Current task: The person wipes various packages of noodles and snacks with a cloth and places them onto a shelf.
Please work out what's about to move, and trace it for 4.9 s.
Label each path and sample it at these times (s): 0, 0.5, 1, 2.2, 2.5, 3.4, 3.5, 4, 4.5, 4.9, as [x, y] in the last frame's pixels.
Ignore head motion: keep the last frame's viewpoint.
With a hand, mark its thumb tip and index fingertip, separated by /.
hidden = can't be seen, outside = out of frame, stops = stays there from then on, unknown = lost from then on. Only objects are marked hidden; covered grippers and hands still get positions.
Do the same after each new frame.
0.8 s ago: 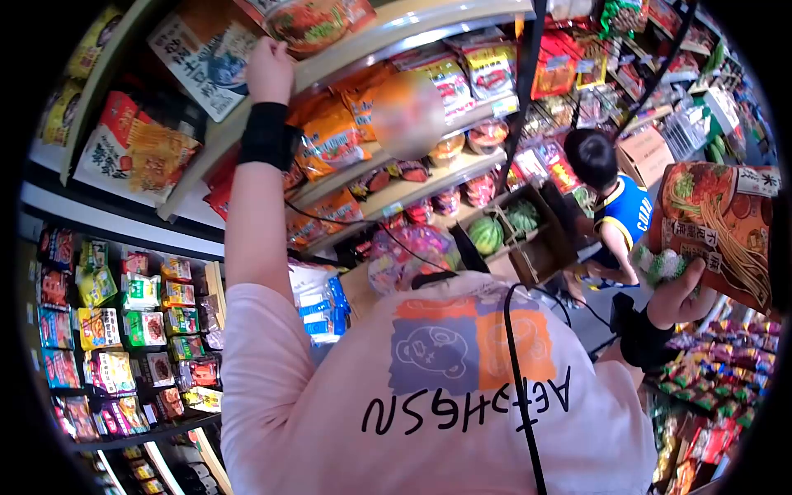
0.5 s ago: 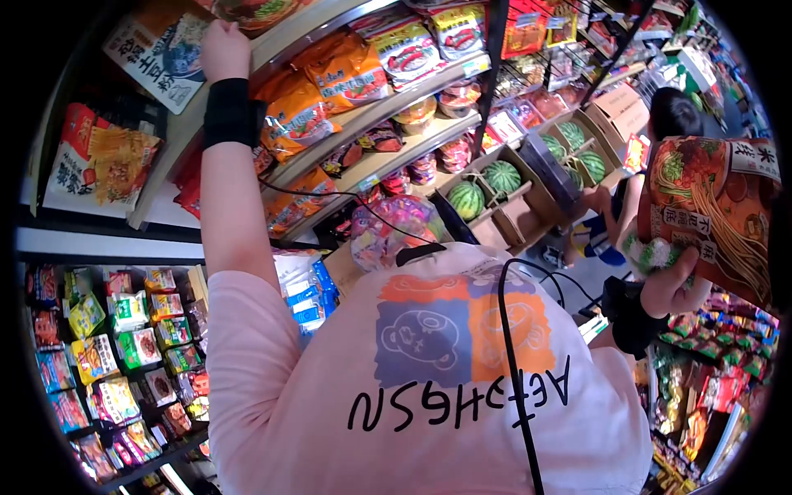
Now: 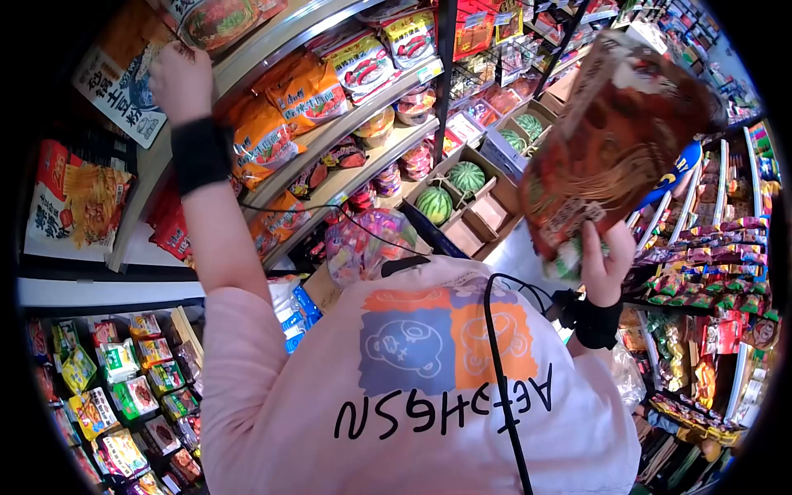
brown rice noodle packet: [615, 146] [429, 141] [358, 167] [244, 292] [206, 306] [214, 288] [216, 283] [300, 283] [317, 164] outside
green and white striped cloth: [566, 257] [485, 221] [382, 137] [370, 297] [357, 299] [358, 303] [362, 265] [366, 262] [370, 257] [396, 96]
left hand: [195, 48]/[177, 49] [382, 163]/[407, 152] [370, 202]/[367, 182] [235, 307]/[252, 298] [225, 339]/[224, 311] [239, 327]/[237, 305] [233, 321]/[233, 300] [270, 305]/[267, 287] [274, 207]/[281, 198] outside
right hand: [585, 226]/[585, 217] [472, 173]/[458, 167] [383, 92]/[383, 79] [343, 255]/[336, 245] [334, 260]/[329, 248] [330, 250]/[326, 229] [329, 245]/[323, 221] [306, 287]/[286, 254] [353, 259]/[337, 220] [375, 64]/[379, 55]

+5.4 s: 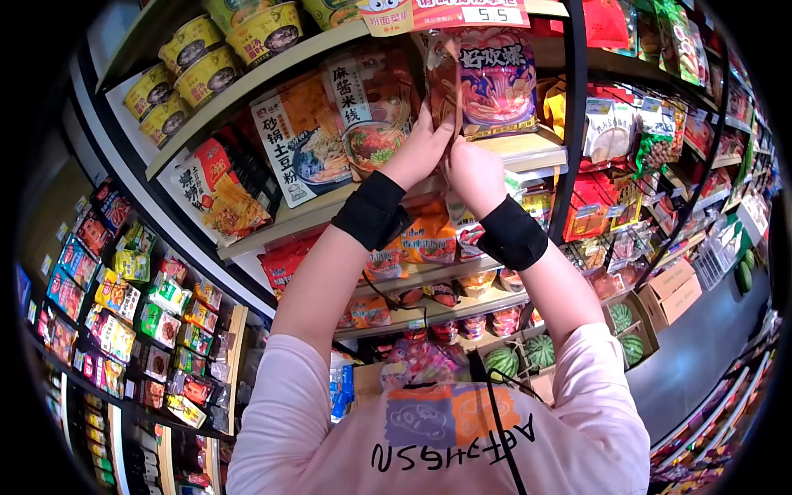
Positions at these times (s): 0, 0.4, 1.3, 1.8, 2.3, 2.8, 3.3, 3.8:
green and white striped cloth: [460, 208] [484, 172] [467, 169] [468, 169] [467, 236] [467, 422] outside outside
left hand: [453, 118]/[432, 100] [438, 87]/[426, 90] [434, 102]/[432, 103] [374, 288]/[382, 266] [321, 467]/[321, 461] [317, 423]/[322, 421] [388, 394]/[396, 394] [374, 396]/[382, 397]
right hand: [454, 151]/[458, 154] [442, 132]/[445, 134] [441, 142]/[440, 137] [436, 138]/[437, 137] [425, 155]/[424, 140] outside outside outside

